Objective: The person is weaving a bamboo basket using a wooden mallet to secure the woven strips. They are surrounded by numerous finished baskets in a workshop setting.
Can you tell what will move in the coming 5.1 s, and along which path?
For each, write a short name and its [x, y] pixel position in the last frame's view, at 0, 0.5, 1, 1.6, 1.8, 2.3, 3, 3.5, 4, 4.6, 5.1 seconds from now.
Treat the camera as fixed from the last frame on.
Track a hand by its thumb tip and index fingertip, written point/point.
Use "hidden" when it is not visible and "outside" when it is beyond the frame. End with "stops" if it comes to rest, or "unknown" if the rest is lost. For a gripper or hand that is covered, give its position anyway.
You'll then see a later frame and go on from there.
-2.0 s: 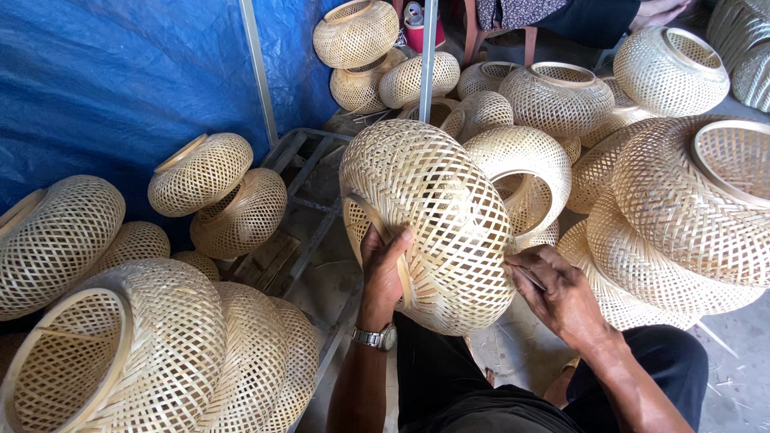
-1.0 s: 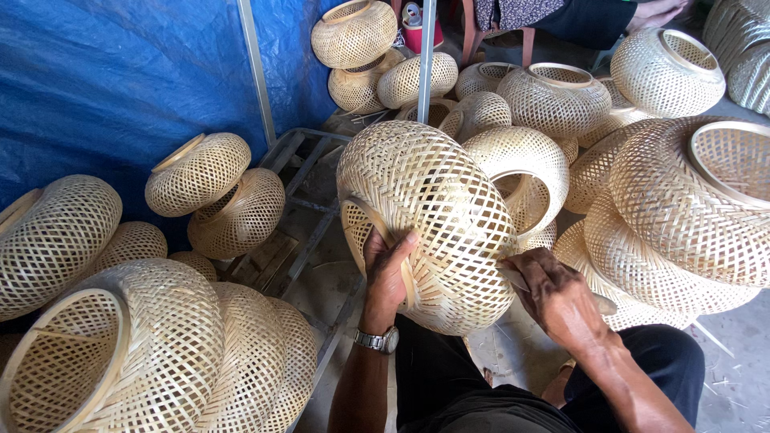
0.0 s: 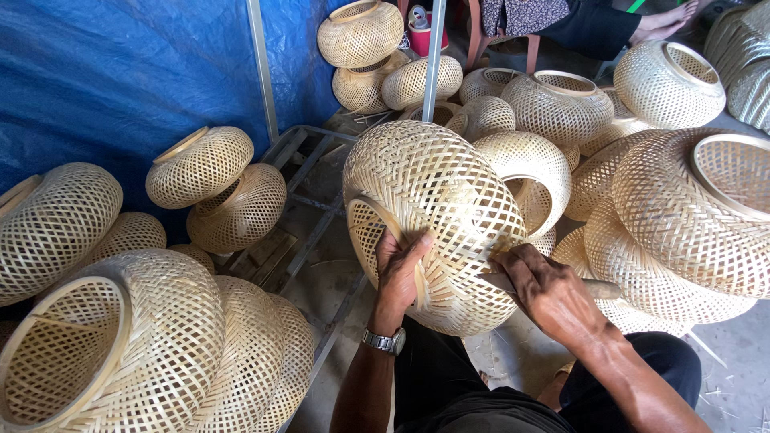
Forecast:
round woven bamboo basket: [433, 225] [436, 225] [437, 226] [438, 225] [440, 224] [450, 215] [452, 211] [455, 210] [447, 214] [444, 220] [448, 223]
knife with wooden handle: [561, 286] [553, 291] [548, 288] [584, 285] [574, 292] [575, 293] [571, 285] [550, 302] [571, 273] [569, 289] [572, 305]
left hand: [428, 240]/[419, 215] [440, 243]/[429, 218] [444, 245]/[432, 220] [415, 232]/[417, 217] [411, 222]/[416, 212] [420, 208]/[415, 194] [398, 206]/[402, 190] [405, 207]/[405, 191] [407, 213]/[405, 196] [418, 234]/[410, 205] [410, 236]/[417, 220]
right hand: [521, 267]/[506, 251] [501, 276]/[496, 258] [505, 280]/[500, 255] [541, 247]/[549, 222] [527, 260]/[531, 227] [539, 257]/[531, 236] [535, 271]/[526, 266] [526, 297]/[524, 272] [539, 267]/[536, 260] [519, 261]/[529, 234] [509, 273]/[536, 221]

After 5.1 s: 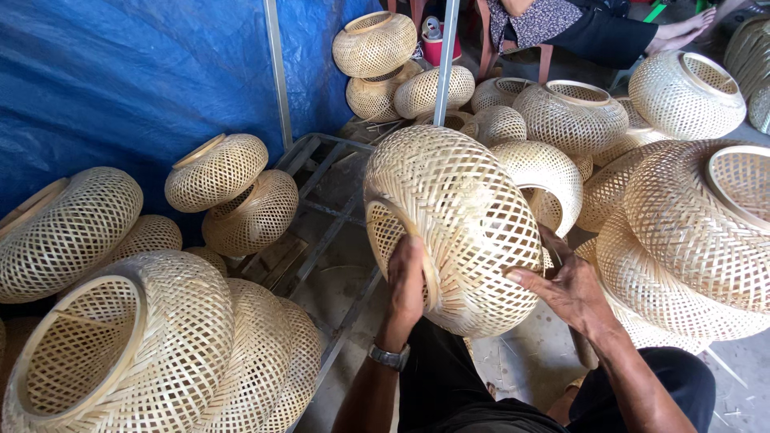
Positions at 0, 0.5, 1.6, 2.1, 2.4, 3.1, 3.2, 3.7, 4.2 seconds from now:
round woven bamboo basket: [452, 229] [464, 231] [468, 228] [452, 217] [448, 216] [434, 215] [432, 215] [431, 217] [429, 221]
knife with wooden handle: [575, 313] [602, 271] hidden [553, 275] [542, 277] [535, 270] [533, 268] [552, 272] [569, 285]
left hand: [415, 240]/[423, 225] [446, 221]/[442, 204] [442, 218]/[442, 203] [432, 221]/[428, 199] [437, 227]/[429, 196] [457, 230]/[440, 199] [458, 229]/[442, 199] [459, 231]/[444, 206] [439, 225]/[431, 207]
right hand: [512, 279]/[541, 229] [551, 282]/[564, 248] [526, 283]/[524, 258] [517, 268]/[517, 252] [510, 265]/[511, 248] [495, 290]/[482, 269] [493, 287]/[484, 261] [491, 287]/[482, 261] [523, 251]/[531, 228]

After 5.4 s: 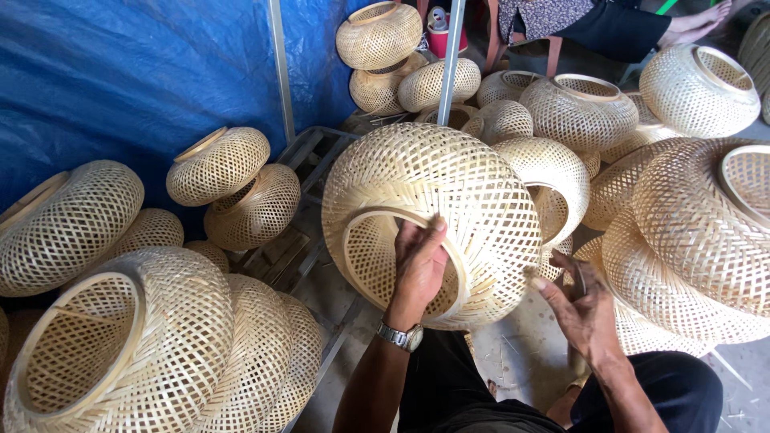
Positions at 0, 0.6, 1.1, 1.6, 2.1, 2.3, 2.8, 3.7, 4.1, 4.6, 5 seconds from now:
round woven bamboo basket: [432, 224] [438, 227] [436, 230] [439, 234] [456, 242] [457, 245] [455, 246] [451, 244] [453, 246] [458, 249] [471, 253]
knife with wooden handle: [579, 315] [544, 283] [540, 286] [583, 272] [587, 270] [587, 278] [599, 290] [625, 316] [653, 265] [641, 263] [661, 269]
left hand: [440, 225]/[436, 201] [460, 247]/[454, 220] [457, 249]/[452, 237] [462, 262]/[454, 233] [404, 234]/[431, 219] [421, 234]/[427, 221] [459, 247]/[469, 230] [470, 241]/[476, 230] [476, 242]/[479, 228] [475, 240]/[484, 236] [489, 245]/[493, 233]
right hand: [541, 287]/[560, 257] [498, 283]/[497, 262] [500, 286]/[500, 266] [536, 261]/[554, 241] [527, 283]/[561, 219] [523, 290]/[566, 223] [512, 295]/[566, 230] [542, 282]/[546, 252] [537, 271]/[539, 256] [549, 257]/[490, 241] [567, 267]/[499, 245]

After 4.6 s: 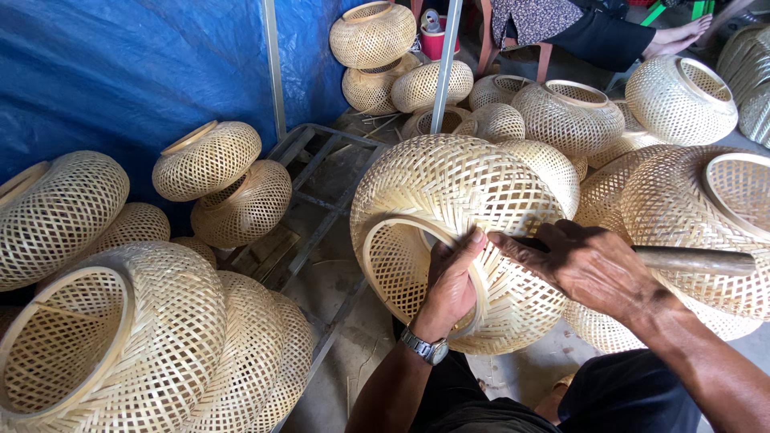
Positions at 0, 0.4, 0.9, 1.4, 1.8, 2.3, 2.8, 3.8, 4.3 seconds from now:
round woven bamboo basket: [460, 243] [472, 247] [450, 232] [442, 230] stops
knife with wooden handle: [640, 256] [659, 262] [601, 268] [557, 273] [531, 271] [533, 269] [553, 291] [554, 270] [535, 263]
left hand: [476, 234]/[485, 230] [489, 240]/[493, 228] [478, 230]/[483, 220] [473, 236]/[478, 226] [464, 232]/[470, 222] [465, 232]/[473, 222] [472, 235]/[476, 230] [467, 230]/[477, 225] [471, 232]/[481, 231]
right hand: [550, 251]/[492, 235] [567, 261]/[502, 239] [592, 230]/[588, 249] [516, 276]/[508, 259] [496, 276]/[494, 248] [495, 277]/[491, 250] [508, 275]/[502, 251] [524, 267]/[518, 253] [507, 257]/[512, 236]

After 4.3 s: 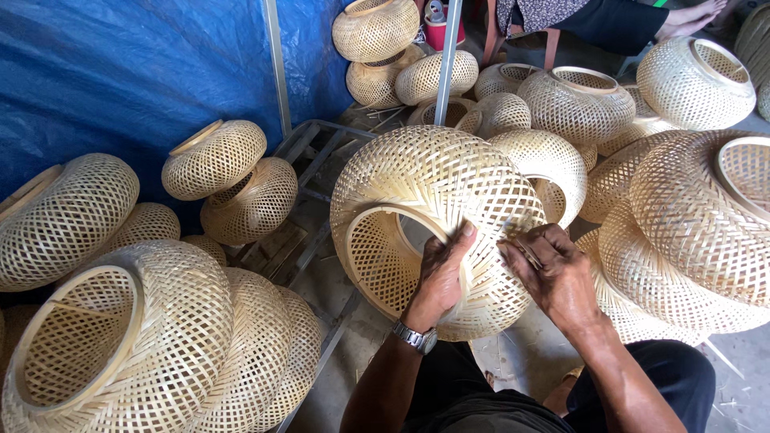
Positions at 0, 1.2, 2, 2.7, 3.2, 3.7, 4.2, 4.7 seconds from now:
round woven bamboo basket: [438, 231] [447, 235] [448, 222] [445, 215] stops
knife with wooden handle: [534, 260] [582, 287] [572, 305] [569, 307] [632, 320] [618, 295] [628, 273] [622, 269]
left hand: [469, 229]/[480, 228] [460, 246]/[469, 228] [452, 221]/[458, 202] [477, 245]/[475, 228] [480, 245]/[473, 235] [475, 241]/[470, 228] [479, 244]/[473, 231] [477, 246]/[473, 232]
right hand: [506, 255]/[511, 233] [512, 261]/[540, 204] [519, 287]/[564, 232] [518, 284]/[557, 243] [573, 271]/[573, 236] [534, 269]/[537, 220] [519, 255]/[499, 206] [545, 247]/[496, 227]

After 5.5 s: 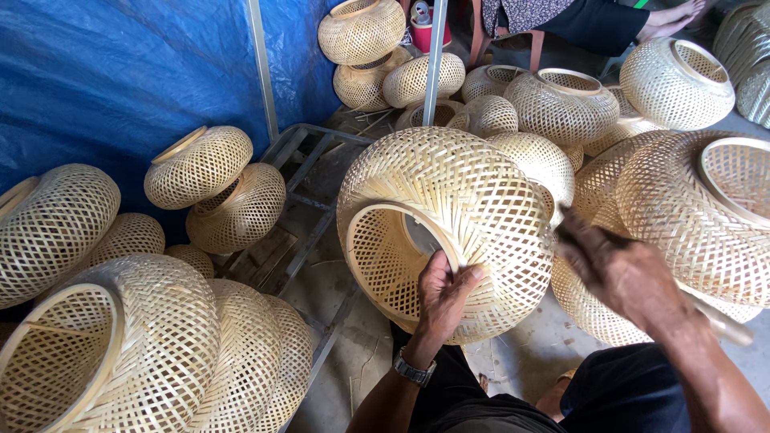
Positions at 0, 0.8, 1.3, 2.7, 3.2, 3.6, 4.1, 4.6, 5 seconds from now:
round woven bamboo basket: [445, 235] [446, 235] [444, 235] [458, 242] [464, 242] [465, 245] [463, 247] [469, 255] [447, 227]
knife with wooden handle: [668, 292] [654, 281] [649, 281] [601, 246] [610, 250] [608, 252] [606, 220] [618, 298] [600, 303]
left hand: [479, 269]/[473, 254] [486, 273]/[481, 256] [485, 273]/[480, 257] [475, 287]/[472, 264] [475, 289]/[474, 264] [478, 291]/[477, 270] [469, 297]/[468, 269] [443, 228]/[444, 226] [452, 238]/[454, 212]
right hand: [556, 250]/[557, 209] [530, 269]/[514, 208] [539, 268]/[502, 230] [534, 273]/[507, 250] [552, 272]/[509, 246] [547, 273]/[513, 246] [557, 231]/[565, 204] [555, 266]/[567, 218] [545, 271]/[551, 255]

